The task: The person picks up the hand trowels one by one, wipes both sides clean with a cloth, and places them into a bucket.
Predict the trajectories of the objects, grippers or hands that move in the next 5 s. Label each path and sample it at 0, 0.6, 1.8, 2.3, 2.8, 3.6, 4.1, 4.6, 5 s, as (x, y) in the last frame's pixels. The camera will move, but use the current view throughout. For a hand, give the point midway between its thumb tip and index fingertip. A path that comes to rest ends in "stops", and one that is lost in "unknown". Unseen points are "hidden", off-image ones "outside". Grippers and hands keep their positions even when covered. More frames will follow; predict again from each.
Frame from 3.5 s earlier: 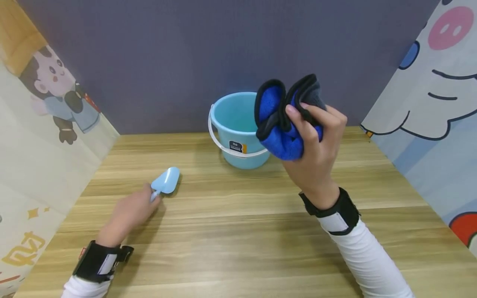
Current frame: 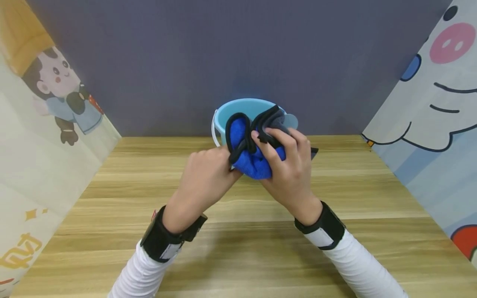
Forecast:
blue cloth with black trim: (253, 142) (254, 145) (258, 141) (264, 137) (271, 132) (290, 123) (301, 117) (307, 115) (306, 118)
light blue trowel: (290, 122) (290, 123) (294, 120) (240, 161) (243, 152) (253, 142) (252, 138) (248, 137) (248, 136)
left hand: (239, 165) (240, 167) (246, 160) (243, 161) (243, 160) (242, 159) (239, 155) (239, 147) (239, 145)
right hand: (254, 145) (254, 147) (260, 139) (267, 136) (274, 129) (293, 119) (306, 114) (311, 113) (310, 115)

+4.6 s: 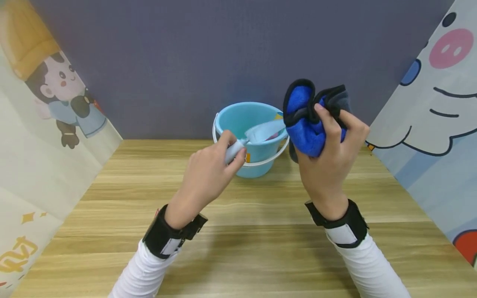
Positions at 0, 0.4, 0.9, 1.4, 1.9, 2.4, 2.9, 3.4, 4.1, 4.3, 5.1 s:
blue cloth with black trim: (310, 118) (309, 120) (308, 123) (261, 147) (262, 145) (265, 142) (272, 137) (284, 134) (305, 122) (310, 121) (310, 123)
light blue trowel: (250, 139) (250, 139) (251, 139) (232, 156) (296, 118) (241, 156) (248, 153) (258, 149) (260, 146) (260, 145) (245, 131)
left hand: (241, 149) (241, 147) (243, 151) (242, 157) (247, 164) (247, 162) (250, 155) (249, 155) (250, 154) (249, 156) (240, 142)
right hand: (313, 115) (313, 117) (311, 121) (264, 147) (263, 144) (266, 141) (272, 137) (290, 127) (310, 117) (314, 114) (316, 120)

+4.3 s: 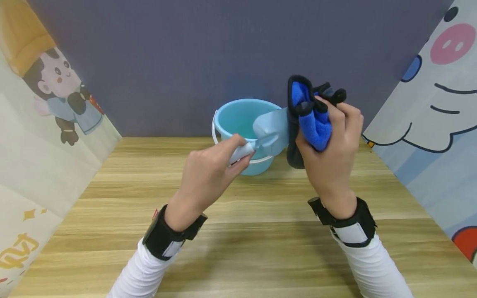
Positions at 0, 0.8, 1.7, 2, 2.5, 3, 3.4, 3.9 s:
blue cloth with black trim: (310, 118) (311, 120) (268, 141) (275, 137) (282, 132) (294, 125) stops
light blue trowel: (259, 142) (244, 128) (243, 167) (247, 162) (248, 158) (237, 122) (242, 117) (250, 135)
left hand: (248, 153) (238, 139) (254, 167) (256, 164) (256, 158) (226, 128) (235, 115) (251, 132)
right hand: (314, 110) (317, 117) (279, 134) (284, 130) (293, 125) (299, 120) (300, 120) (304, 120)

